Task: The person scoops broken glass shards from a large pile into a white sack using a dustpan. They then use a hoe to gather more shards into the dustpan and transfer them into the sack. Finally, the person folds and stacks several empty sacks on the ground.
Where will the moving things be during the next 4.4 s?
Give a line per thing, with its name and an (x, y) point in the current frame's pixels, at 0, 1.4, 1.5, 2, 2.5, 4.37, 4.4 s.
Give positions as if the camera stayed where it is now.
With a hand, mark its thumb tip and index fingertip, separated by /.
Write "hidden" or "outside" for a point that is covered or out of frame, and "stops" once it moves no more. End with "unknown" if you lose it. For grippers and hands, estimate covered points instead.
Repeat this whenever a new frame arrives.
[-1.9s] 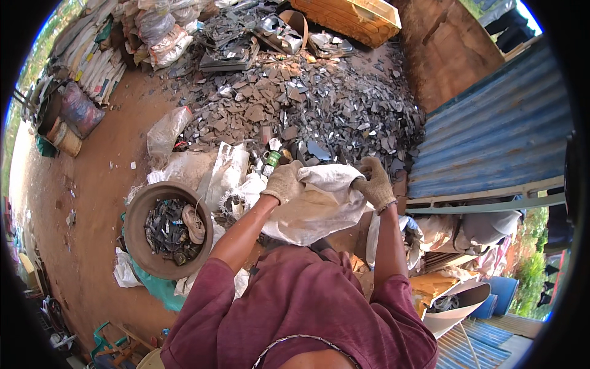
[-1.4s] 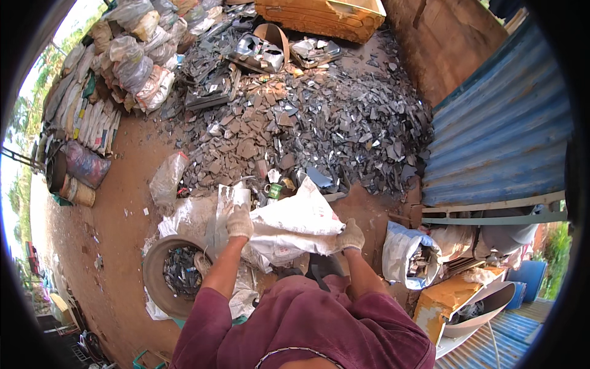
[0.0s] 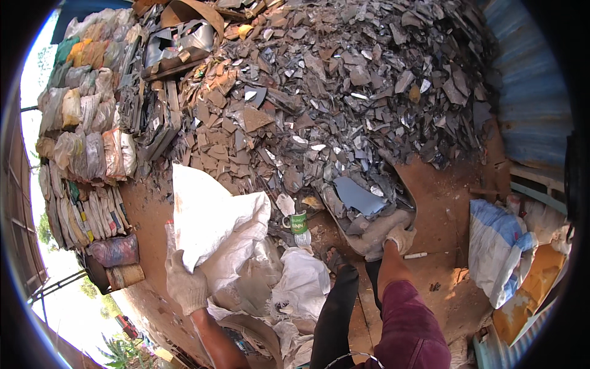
white woven sack: (219, 231) (314, 178) (325, 170) (333, 174) (320, 171) (333, 232) (333, 232)
grey plastic dustpan scoop: (369, 208) (376, 223) (381, 228) (380, 228) (375, 218) (384, 265) (392, 241)
left hand: (194, 270)/(181, 253) (378, 150)/(369, 143) (399, 171)/(393, 161) (331, 233)/(323, 221) (343, 217)/(330, 210) (323, 258)/(314, 251) (325, 258)/(312, 252)
right hand: (406, 223)/(412, 228) (413, 226)/(414, 230) (414, 225)/(415, 230) (413, 224)/(413, 230) (407, 214)/(401, 211) (475, 240)/(461, 232) (483, 230)/(467, 222)

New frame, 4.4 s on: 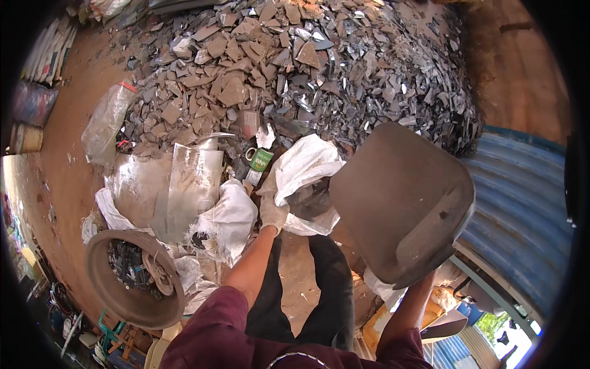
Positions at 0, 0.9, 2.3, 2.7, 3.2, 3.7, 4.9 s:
white woven sack: (306, 184) (313, 192) (318, 193) (318, 196) (312, 216) (325, 214) (419, 291)
grey plastic dustpan scoop: (402, 203) (371, 94) stops
left hand: (286, 204)/(275, 193) (299, 228)/(297, 225) (276, 193)/(261, 182) (280, 188)/(279, 187) (275, 237)/(274, 233) (277, 219)/(274, 206) (436, 274)/(434, 264)
right hand: (446, 222)/(436, 215) (347, 190)/(347, 187) (361, 184)/(365, 176) (352, 194)/(357, 185) (345, 244)/(350, 240) (353, 229)/(354, 223) (408, 309)/(400, 312)

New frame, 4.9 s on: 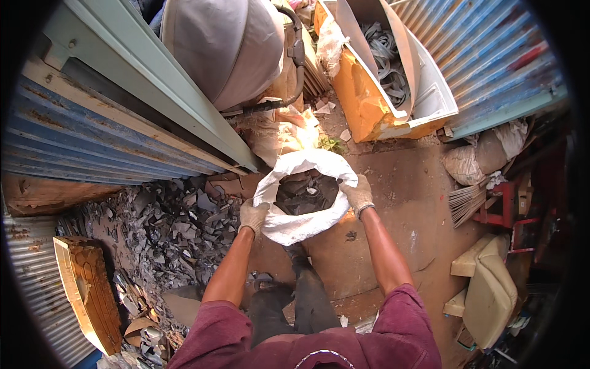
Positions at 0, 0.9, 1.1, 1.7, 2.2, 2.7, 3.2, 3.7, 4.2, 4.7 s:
white woven sack: (306, 196) (314, 197) (304, 197) (311, 196) (313, 193) (314, 188) (313, 186) (304, 191) (312, 190) (306, 185)
left hand: (268, 206)/(261, 202) (286, 201)/(275, 208) (276, 210)/(271, 212) (272, 199)/(268, 198) (274, 203)/(272, 201) (278, 195)/(262, 193) (265, 198)/(260, 193) (265, 193)/(269, 196) (273, 191)/(254, 188) (262, 166)/(255, 165)
right hand: (341, 186)/(355, 177) (352, 180)/(362, 176) (335, 180)/(341, 174) (348, 185)/(351, 180) (354, 172)/(354, 170) (348, 163)/(355, 157) (363, 191)/(370, 182) (330, 172)/(333, 172) (359, 180)/(366, 175) (341, 155)/(340, 147)

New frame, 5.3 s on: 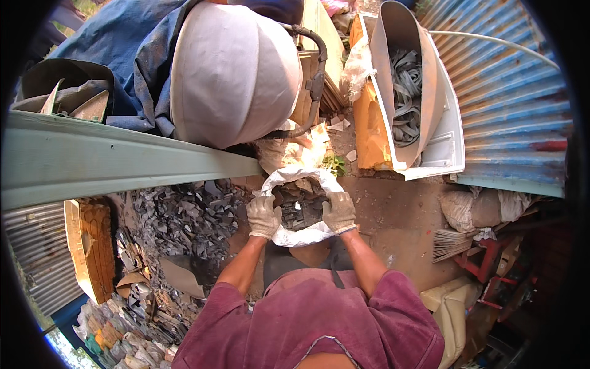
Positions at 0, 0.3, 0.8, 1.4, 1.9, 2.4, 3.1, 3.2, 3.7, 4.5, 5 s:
grey plastic dustpan scoop: (187, 275) (187, 275) (187, 275) (187, 275) (187, 275) (187, 275) (187, 275) (197, 272) (271, 274) (234, 262) (222, 275)
small metal hand hoe: hidden hidden hidden (350, 227) (350, 227) (352, 225) (354, 223) (362, 218) (360, 219) (315, 262) (195, 253)
left hand: (277, 207)/(272, 194) (274, 218)/(274, 187) (281, 226)/(287, 183) (295, 235)/(297, 221) (270, 285)/(266, 277) (256, 298)/(249, 297) (203, 286)/(201, 286) (210, 285)/(208, 284) (303, 295)/(300, 295) (253, 266)/(253, 262) (238, 290)/(238, 291)
right hand: (327, 205)/(329, 194) (325, 218)/(323, 189) (320, 220)/(325, 187) (335, 252)/(345, 249) (343, 231)/(340, 237) (351, 218)/(348, 222) (356, 214)/(353, 217) (362, 211)/(360, 213) (363, 217)/(363, 215) (326, 271)/(327, 274) (208, 260)/(214, 255)

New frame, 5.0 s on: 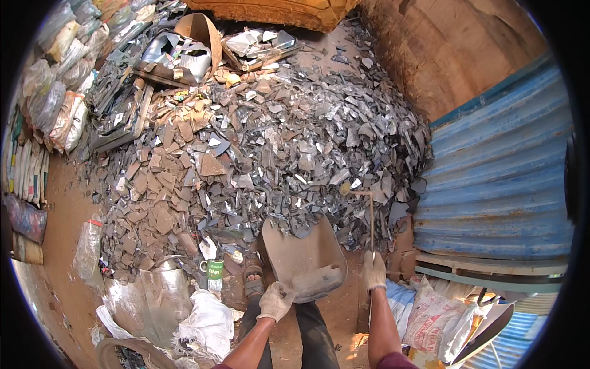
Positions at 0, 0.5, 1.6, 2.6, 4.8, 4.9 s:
small metal hand hoe: (372, 229) (302, 170) (305, 211) (290, 190) (318, 229) (320, 231)
left hand: (294, 294)/(283, 288) (300, 303)/(293, 298) (296, 293)/(288, 288) (296, 289)/(288, 285) (299, 296)/(291, 292) (300, 296)/(292, 291)
right hand: (363, 252)/(364, 256) (307, 200)/(313, 193) (303, 243)/(311, 236) (301, 223)/(307, 213) (325, 262)/(333, 253) (326, 263)/(334, 254)

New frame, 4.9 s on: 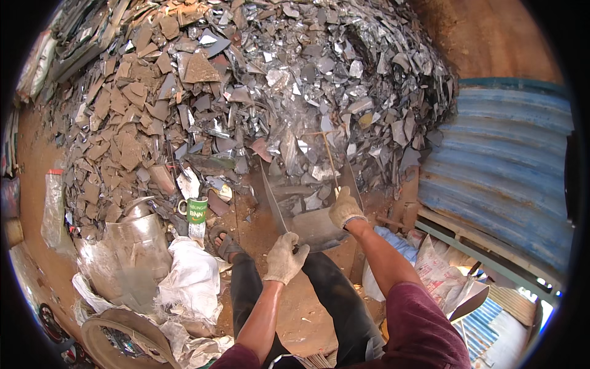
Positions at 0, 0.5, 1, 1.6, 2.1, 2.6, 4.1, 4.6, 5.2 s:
grey plastic dustpan scoop: (309, 205) (301, 202) (302, 205) (307, 204) (304, 204) (308, 204) (297, 203) (296, 204) (339, 332)
small metal hand hoe: (331, 164) (292, 75) (314, 147) (349, 126) (323, 150) (343, 201) (324, 111) stops
left hand: (306, 248)/(296, 242) (301, 248)/(291, 241) (296, 250)/(286, 245) (298, 247)/(287, 241) (301, 248)/(290, 243) (299, 250)/(288, 246) (283, 173)/(262, 152) (291, 146)/(271, 152) (362, 299)/(345, 310)
right hand: (336, 206)/(345, 195) (289, 114)/(302, 104) (322, 191)/(331, 179) (348, 168)/(357, 161) (329, 192)/(337, 181) (348, 243)/(355, 232) (334, 244)/(322, 260) (320, 231)/(309, 226) (345, 337)/(334, 332)

